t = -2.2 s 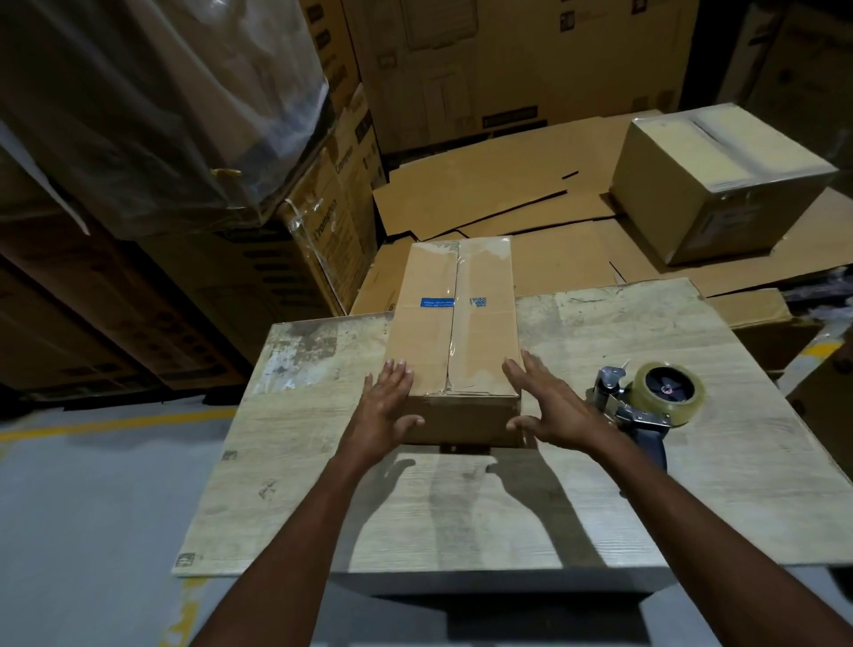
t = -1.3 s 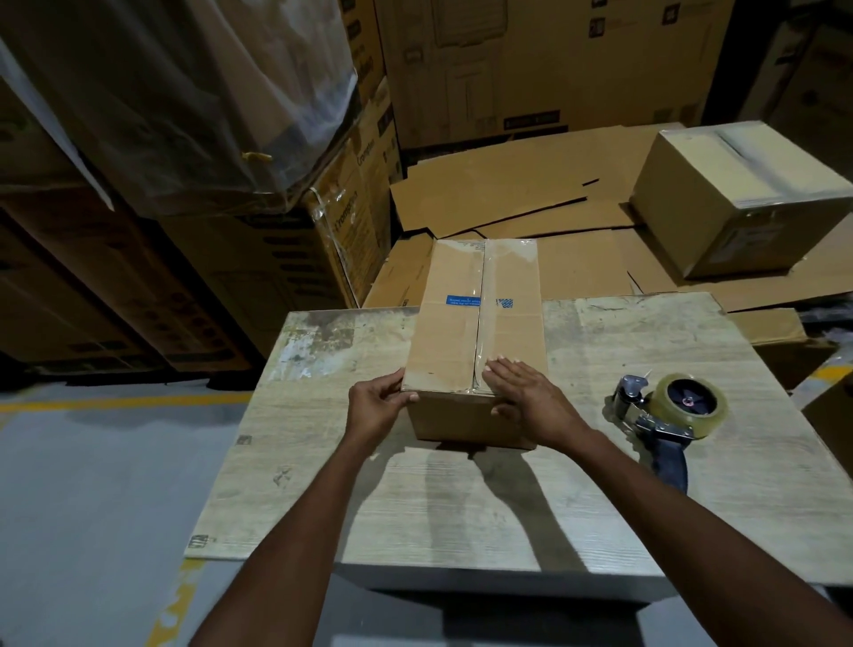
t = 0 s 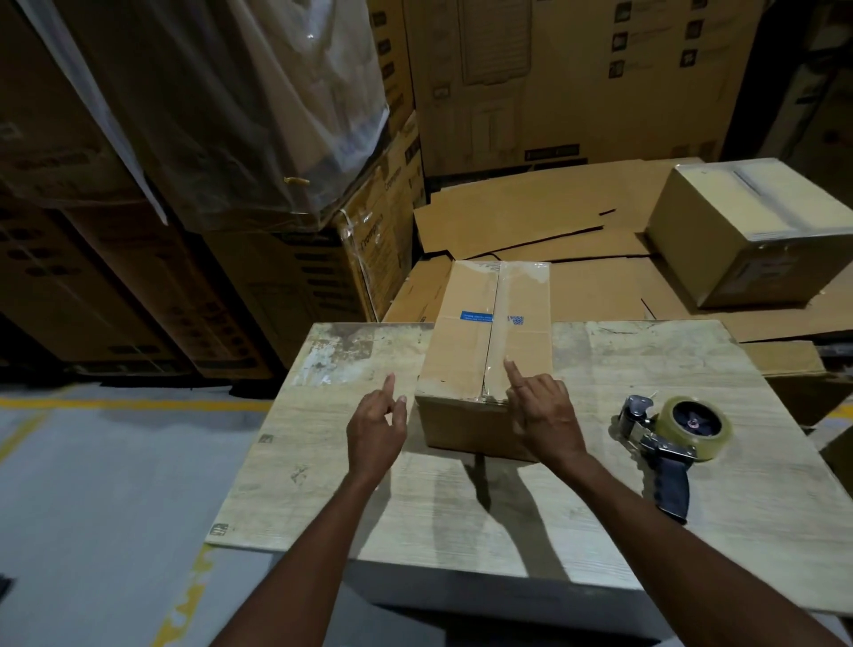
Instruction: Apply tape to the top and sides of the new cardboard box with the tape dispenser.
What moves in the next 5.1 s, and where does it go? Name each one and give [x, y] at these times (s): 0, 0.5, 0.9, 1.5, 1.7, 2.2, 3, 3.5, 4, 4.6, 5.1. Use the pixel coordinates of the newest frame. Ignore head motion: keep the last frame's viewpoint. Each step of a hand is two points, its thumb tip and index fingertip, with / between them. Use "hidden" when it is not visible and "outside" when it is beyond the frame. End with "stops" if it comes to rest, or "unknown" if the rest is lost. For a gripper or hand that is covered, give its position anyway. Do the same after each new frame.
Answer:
small taped cardboard box with blue label: [488, 350] [488, 350] [488, 350] [488, 350] [488, 350] [488, 350] [488, 350] [488, 350] [465, 359] [447, 367] [441, 357]
left hand: [400, 400]/[391, 374] [402, 408]/[421, 395] [407, 408]/[422, 401] [413, 409]/[425, 404] [418, 410]/[421, 409] [425, 407]/[420, 403] [435, 412]/[421, 411] [440, 413]/[431, 391] [463, 433]/[446, 388] [411, 442]/[401, 386] [420, 406]/[405, 376]
right hand: [519, 397]/[512, 361] [453, 416]/[444, 398] [517, 432]/[506, 407] [546, 430]/[547, 411] [548, 420]/[548, 415] [512, 419]/[524, 398] [513, 416]/[521, 411] [539, 420]/[532, 391] [523, 417]/[499, 388] [503, 415]/[483, 379] [534, 366]/[537, 309]

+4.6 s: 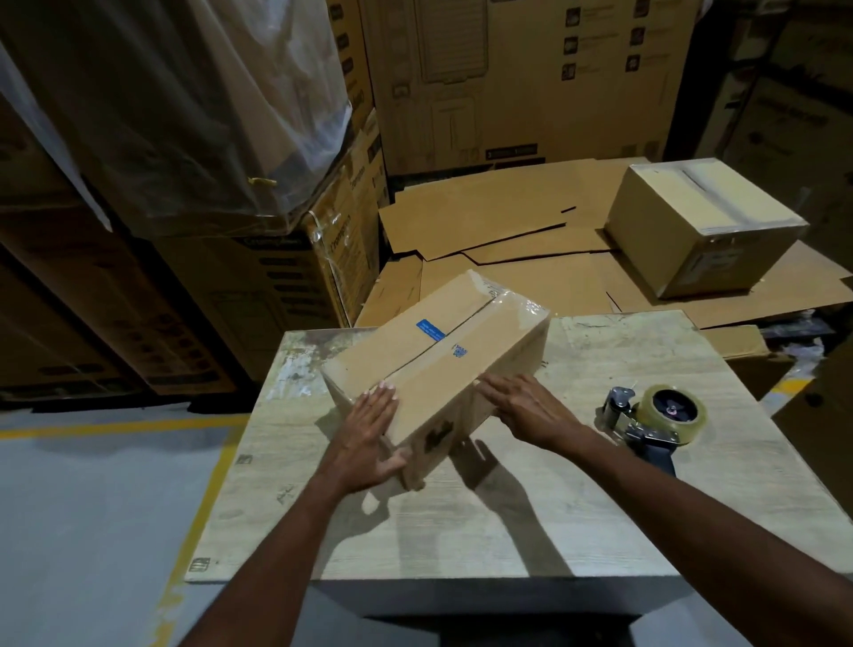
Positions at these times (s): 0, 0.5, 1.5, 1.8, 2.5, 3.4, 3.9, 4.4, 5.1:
small taped cardboard box with blue label: [437, 371] [432, 358] [413, 377] [414, 380] [444, 377] [604, 313] outside outside outside
left hand: [409, 451]/[394, 394] [415, 413]/[396, 383] [425, 409]/[401, 375] [445, 387]/[395, 379] [433, 364]/[384, 359] [596, 296]/[550, 266] outside/[846, 251] outside [848, 133]/[802, 116]
right hand: [499, 416]/[477, 382] [524, 364]/[523, 308] [534, 357]/[518, 348] [492, 336]/[493, 313] [469, 348]/[467, 320] [653, 287]/[660, 266] outside outside outside

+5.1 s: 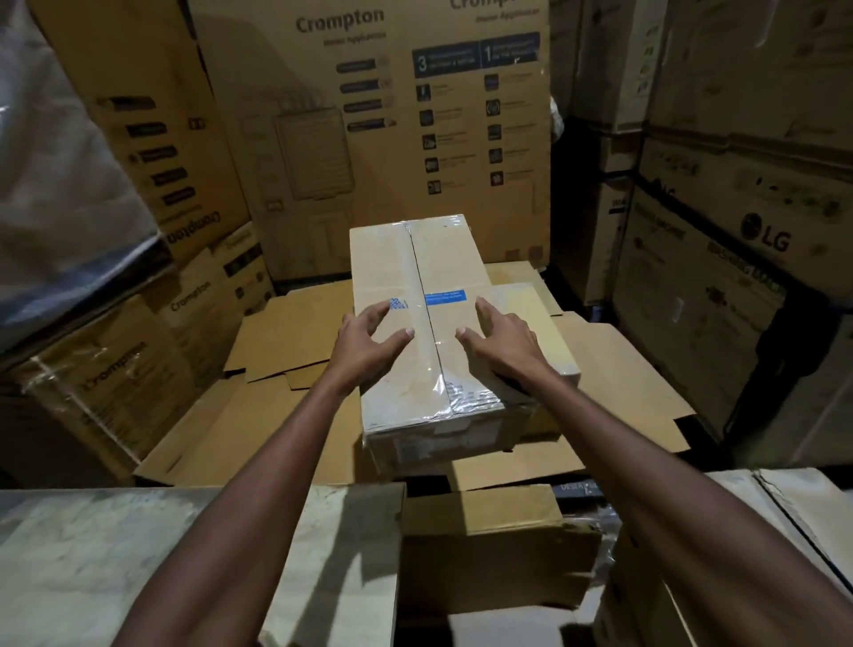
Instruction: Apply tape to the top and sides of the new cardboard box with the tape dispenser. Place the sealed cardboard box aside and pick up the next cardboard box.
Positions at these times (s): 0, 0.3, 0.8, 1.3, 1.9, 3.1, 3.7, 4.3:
small taped cardboard box with blue label: [435, 336] [388, 322] [368, 332] [391, 364] [393, 366] [389, 374] stops
worn cardboard box with blue label and printed seam: [780, 547] [780, 547] [780, 547] [780, 547] [780, 547] [780, 547] [805, 642] [786, 634]
left hand: [413, 332]/[390, 304] [373, 312]/[355, 293] [354, 326]/[346, 307] [375, 356]/[366, 342] [376, 358]/[369, 356] outside outside outside/[831, 636]
right hand: [461, 325]/[479, 298] [415, 313]/[432, 287] [384, 328]/[396, 311] [405, 356]/[414, 340] [402, 359]/[412, 353] outside outside outside

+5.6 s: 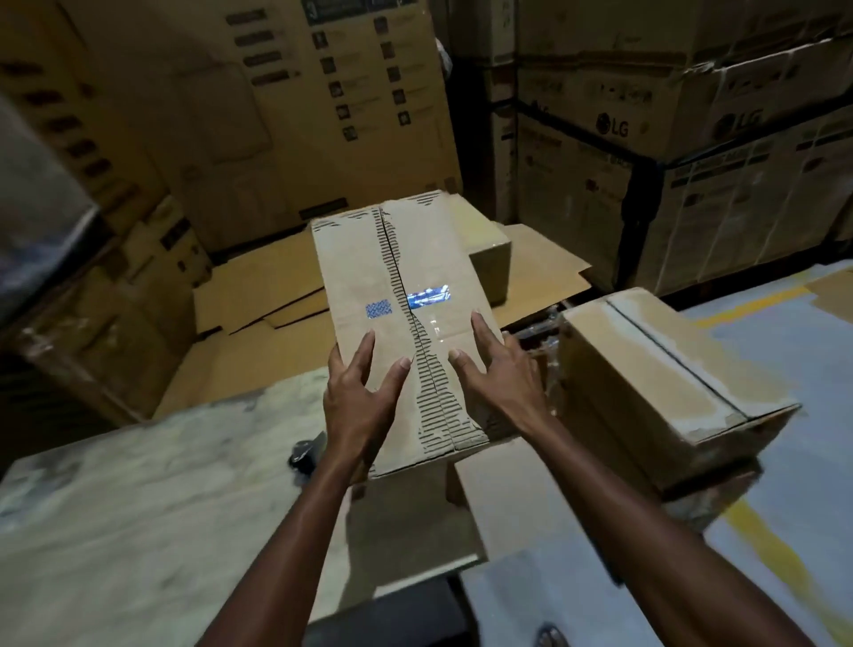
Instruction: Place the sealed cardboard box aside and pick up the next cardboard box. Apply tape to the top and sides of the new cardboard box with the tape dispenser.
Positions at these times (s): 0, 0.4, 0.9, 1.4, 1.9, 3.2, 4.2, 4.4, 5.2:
worn cardboard box with blue label and printed seam: [411, 334] [207, 416] [124, 460] [147, 475] [162, 479] [167, 479] [178, 484] [185, 486] [198, 483]
handheld tape dispenser: [307, 456] [307, 456] [307, 456] [307, 456] [343, 461] [352, 470] [300, 374] [266, 359] [184, 334]
left hand: [402, 357]/[366, 330] [175, 449]/[147, 424] [72, 474]/[69, 456] [96, 476]/[99, 461] [110, 480]/[104, 470] [97, 495]/[102, 466] [158, 500]/[147, 507] [148, 498]/[138, 500] [43, 419]/[27, 396]
right hand: [456, 350]/[479, 308] [244, 426]/[275, 376] [130, 457]/[169, 420] [146, 464]/[182, 431] [265, 451]/[286, 442] [317, 485]/[291, 495] [248, 402]/[230, 438] [212, 384]/[201, 428] [101, 361]/[84, 391]

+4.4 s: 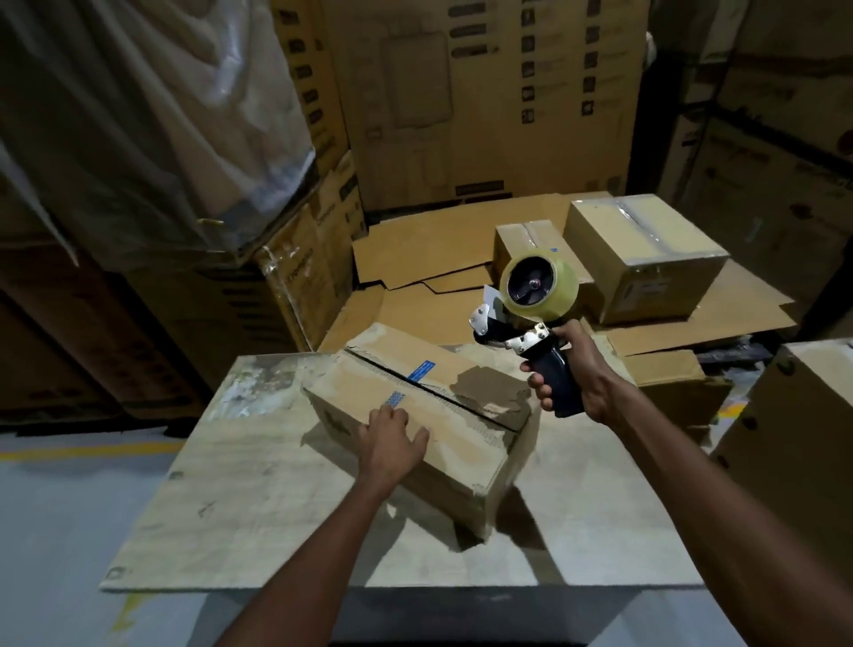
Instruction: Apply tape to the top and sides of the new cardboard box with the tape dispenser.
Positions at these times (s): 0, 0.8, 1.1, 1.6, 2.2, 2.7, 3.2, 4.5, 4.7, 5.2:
handheld tape dispenser: [530, 320] [427, 273] [419, 260] [414, 248] [411, 254] [409, 260] [409, 269] [392, 346] [391, 346] [383, 347]
left hand: [424, 423]/[404, 422] [365, 327]/[351, 303] [349, 323]/[363, 336] [364, 289]/[380, 284] [371, 278]/[379, 296] [356, 297]/[363, 293] [357, 316]/[364, 307] [344, 341]/[336, 331] [343, 344]/[340, 336] [335, 350]/[348, 336]
right hand: [548, 332]/[527, 372] [433, 286]/[418, 310] [430, 267]/[418, 299] [424, 256]/[417, 288] [426, 256]/[417, 299] [424, 261]/[417, 304] [426, 269]/[417, 315] [401, 340]/[405, 367] [397, 340]/[405, 369] [393, 341]/[398, 373]

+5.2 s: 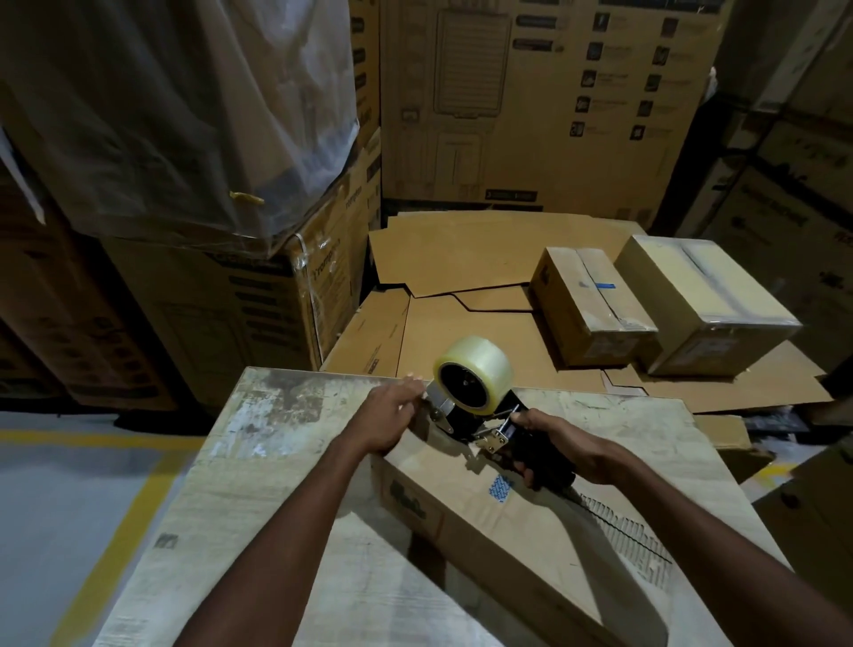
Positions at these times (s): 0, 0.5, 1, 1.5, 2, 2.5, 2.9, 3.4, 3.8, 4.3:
worn cardboard box with blue label and printed seam: [522, 514] [522, 514] [522, 508] [518, 502] [519, 510] [522, 508] [492, 470] [484, 465] [488, 469] [499, 466]
handheld tape dispenser: [482, 411] [483, 413] [561, 459] [567, 460] [610, 480] [649, 505] [602, 460] [643, 485] [646, 489] [663, 496]
left hand: [408, 400]/[421, 380] [415, 418]/[427, 391] [420, 417]/[427, 393] [460, 439]/[457, 407] [461, 442]/[455, 410] [526, 490]/[524, 451] [485, 445]/[488, 415] [483, 441]/[483, 410] [514, 455]/[500, 423] [544, 461]/[503, 428]
right hand: [513, 415]/[514, 458] [512, 410]/[515, 460] [600, 462]/[605, 509] [604, 463]/[601, 519] [653, 484]/[664, 551] [698, 514]/[704, 578] [635, 468]/[644, 529] [689, 496]/[677, 553] [695, 499]/[679, 555] [708, 507]/[689, 565]

